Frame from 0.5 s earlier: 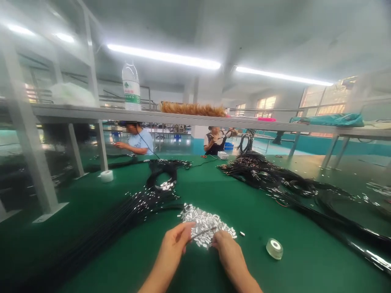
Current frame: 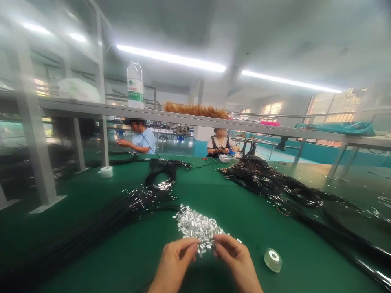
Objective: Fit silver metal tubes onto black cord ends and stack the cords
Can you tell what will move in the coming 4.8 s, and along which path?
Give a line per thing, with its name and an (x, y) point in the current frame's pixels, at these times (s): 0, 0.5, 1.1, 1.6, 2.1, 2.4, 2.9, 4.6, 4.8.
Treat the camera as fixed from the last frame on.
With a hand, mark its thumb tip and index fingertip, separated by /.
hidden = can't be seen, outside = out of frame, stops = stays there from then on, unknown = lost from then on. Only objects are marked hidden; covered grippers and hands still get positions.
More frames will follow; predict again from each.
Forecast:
black cord: (199, 242) (201, 249) (200, 250) (202, 241) (199, 246) (200, 247) (200, 248) (194, 243) (179, 241)
silver metal tube: (213, 241) (214, 245) (211, 250) (207, 241) hidden hidden hidden hidden hidden
left hand: (198, 245)/(202, 251) (197, 250)/(201, 262) (196, 254)/(202, 263) (199, 241)/(204, 243) (196, 246)/(201, 252) (196, 248)/(200, 258) (196, 249)/(201, 261) outside/(18, 288) outside
right hand: (216, 245)/(213, 241) (217, 246)/(217, 247) (213, 253)/(211, 255) (205, 260)/(198, 256) (213, 243)/(210, 247) (213, 245)/(211, 246) (211, 248)/(210, 250) (214, 235)/(215, 232) (225, 229)/(225, 225)

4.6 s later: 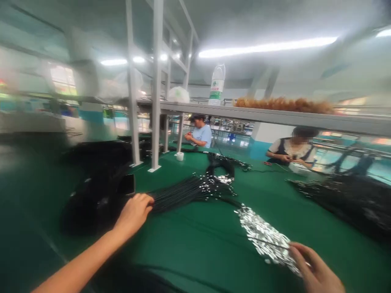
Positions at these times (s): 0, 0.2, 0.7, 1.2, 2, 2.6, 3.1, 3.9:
black cord: (266, 242) (243, 232) (261, 235) (286, 246) (285, 255) (284, 248) (286, 250) (282, 251)
silver metal tube: hidden hidden hidden (295, 253) (283, 263) hidden hidden hidden
left hand: (147, 207)/(152, 206) (191, 236)/(192, 238) (241, 237)/(249, 238) (274, 247)/(278, 265) (280, 258)/(283, 265) (273, 248)/(275, 251) (276, 253)/(281, 262) (272, 254)/(278, 265)
right hand: (289, 247)/(287, 245) (307, 249)/(303, 245) (271, 255)/(267, 259) (302, 254)/(293, 251) (289, 262)/(285, 251) (334, 278)/(326, 276) (301, 262)/(300, 264) (292, 265)/(293, 264)

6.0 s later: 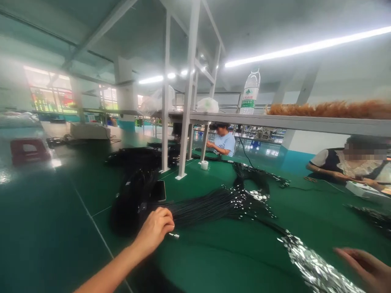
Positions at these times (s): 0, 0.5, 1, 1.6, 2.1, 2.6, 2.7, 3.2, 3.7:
black cord: (244, 251) (316, 284) (291, 265) stops
black cord: hidden hidden outside outside outside (315, 288) outside outside outside

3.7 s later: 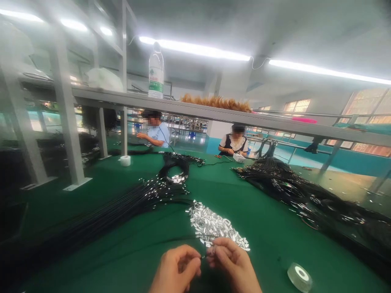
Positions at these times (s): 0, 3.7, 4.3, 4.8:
black cord: (177, 239) hidden (191, 236) hidden
black cord: (203, 257) outside (158, 150) (212, 225)
left hand: (200, 259)/(202, 265) outside (141, 168)/(157, 174) (212, 222)/(217, 229)
right hand: (216, 248)/(213, 245) (192, 173)/(197, 171) (212, 230)/(207, 234) (208, 237)/(200, 235)

